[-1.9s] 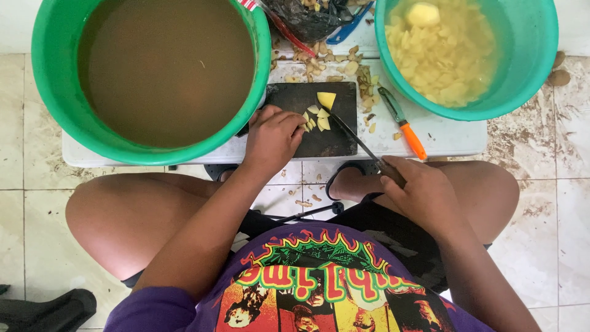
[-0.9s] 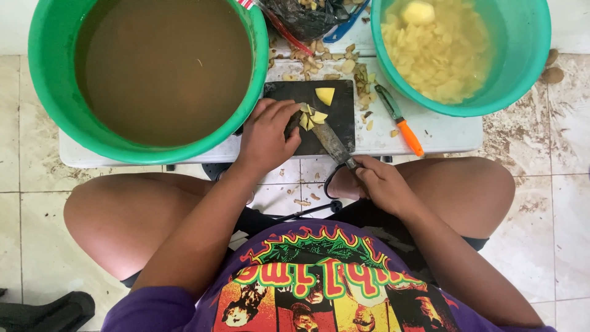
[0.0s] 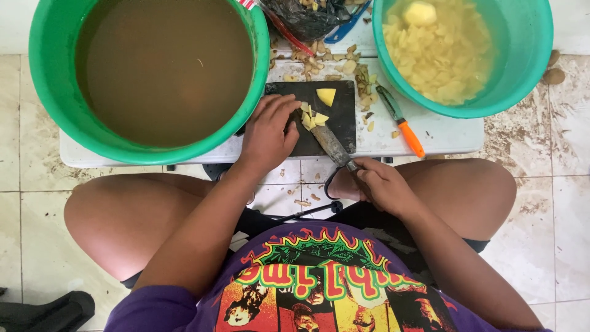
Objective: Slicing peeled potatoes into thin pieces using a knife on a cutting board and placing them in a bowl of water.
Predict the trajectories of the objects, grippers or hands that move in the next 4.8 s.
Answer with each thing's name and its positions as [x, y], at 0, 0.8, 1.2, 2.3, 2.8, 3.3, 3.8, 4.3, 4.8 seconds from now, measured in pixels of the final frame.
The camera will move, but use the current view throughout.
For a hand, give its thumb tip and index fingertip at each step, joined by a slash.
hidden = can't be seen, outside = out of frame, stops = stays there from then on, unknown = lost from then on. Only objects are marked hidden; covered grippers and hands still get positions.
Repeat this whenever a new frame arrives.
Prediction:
wooden-handled knife: [339, 154] [455, 93] [346, 116] [322, 122] [322, 118] [320, 123] [346, 109] [379, 101] [351, 114]
peeled potato wedge: [326, 96] [326, 96] [326, 96] [326, 96] [326, 96] [326, 96] [326, 96] [326, 104] [311, 116]
left hand: [292, 123]/[299, 105] [297, 136]/[301, 115] [326, 156]/[329, 148] [312, 140]/[314, 142] [311, 139]/[315, 140] [314, 144]/[314, 142] [350, 145]/[347, 141] [325, 113]/[326, 96] [315, 124]/[311, 108]
right hand: [364, 173]/[348, 167] [457, 138]/[472, 112] [364, 162]/[367, 141] [517, 48]/[504, 16] unknown

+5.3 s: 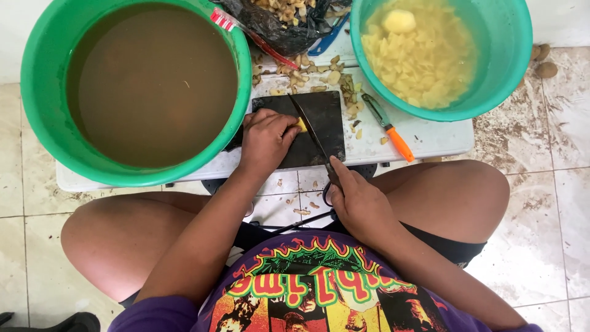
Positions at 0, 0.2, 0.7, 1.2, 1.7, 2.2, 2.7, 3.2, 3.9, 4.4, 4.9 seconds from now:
wooden-handled knife: [321, 151] [322, 152] [324, 156] [329, 166] [328, 161] [326, 163] [324, 169] [328, 168] [325, 166] stops
right hand: [334, 189]/[333, 158] [335, 190]/[332, 159] [338, 191]/[335, 163] [348, 204]/[343, 175] [343, 200]/[341, 169] [342, 201]/[339, 171] [339, 203]/[335, 175] [344, 203]/[341, 175] stops

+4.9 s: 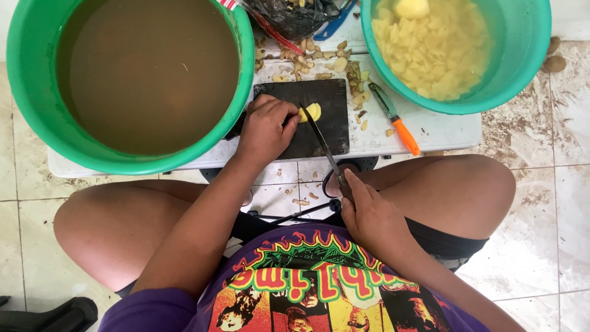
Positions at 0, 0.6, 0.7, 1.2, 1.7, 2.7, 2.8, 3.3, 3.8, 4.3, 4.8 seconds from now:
left hand: [295, 116]/[295, 115] [295, 117]/[295, 115] [296, 118]/[296, 115] [296, 117]/[296, 116] [298, 118]/[306, 111] [295, 118]/[294, 114] [295, 117]/[294, 115] [294, 118]/[294, 114] [296, 117]/[304, 107] [292, 118]/[293, 115] [293, 117]/[295, 112]

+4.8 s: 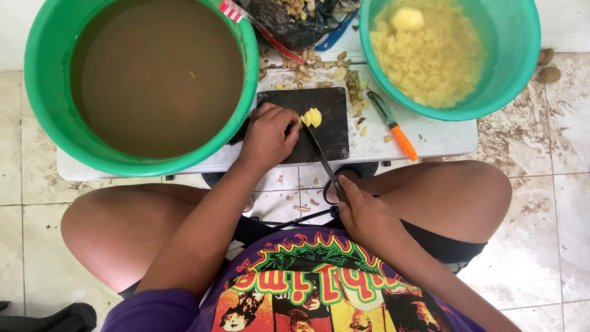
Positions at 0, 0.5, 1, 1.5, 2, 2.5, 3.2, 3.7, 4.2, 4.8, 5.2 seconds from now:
right hand: [343, 203]/[341, 176] [357, 213]/[358, 184] [348, 207]/[346, 179] [345, 207]/[344, 180] [343, 207]/[342, 180] [351, 211]/[351, 182] [345, 207]/[344, 180] [346, 209]/[345, 182] [350, 211]/[348, 183] [343, 205]/[342, 179] [349, 212]/[348, 186]

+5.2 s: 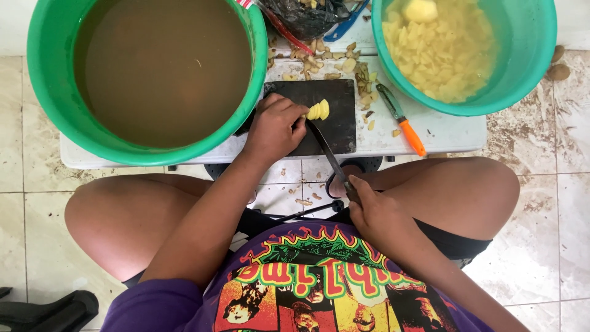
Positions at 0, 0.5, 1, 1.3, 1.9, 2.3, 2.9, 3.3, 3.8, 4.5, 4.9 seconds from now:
wooden-handled knife: [336, 166] [336, 162] [334, 161] [331, 163] [336, 160] [334, 159] [360, 151] [355, 148] stops
peeled potato wedge: [317, 111] [318, 110] [319, 110] [319, 109] [319, 111] [318, 109] [317, 111] [315, 110] [317, 117] [317, 123] [318, 124]
right hand: [355, 204]/[354, 178] [355, 202]/[354, 176] [352, 201]/[351, 174] [347, 199]/[346, 173] [351, 199]/[351, 171] [351, 198]/[351, 170] [372, 187]/[372, 161] [375, 171]/[365, 154] [385, 163]/[366, 153] [394, 159]/[374, 154] [396, 159]/[375, 154]

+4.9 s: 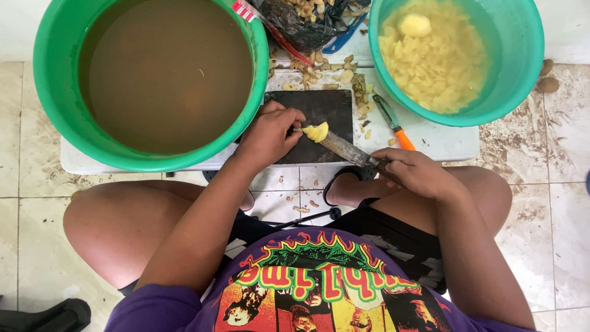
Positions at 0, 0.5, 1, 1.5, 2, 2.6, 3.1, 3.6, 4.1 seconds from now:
wooden-handled knife: [354, 154] [355, 154] [356, 158] [355, 156] [356, 155] [356, 156] [358, 155] [413, 111] [355, 129]
peeled potato wedge: [316, 132] [315, 131] [315, 136] [314, 133] [316, 132] [317, 132] [317, 130] [459, 37] hidden
left hand: [296, 136]/[300, 122] [297, 139]/[301, 120] [294, 136]/[298, 125] [293, 139]/[295, 124] [294, 137]/[296, 127] [296, 137]/[299, 125] [296, 138]/[300, 119] [297, 136]/[301, 110] [299, 134]/[302, 111]
right hand: [392, 167]/[372, 161] [393, 166]/[373, 160] [392, 167]/[371, 162] [392, 168]/[370, 162] [392, 167]/[371, 162] [393, 169]/[373, 163] [395, 167]/[374, 161] [438, 143]/[412, 127] [378, 163]/[377, 141]

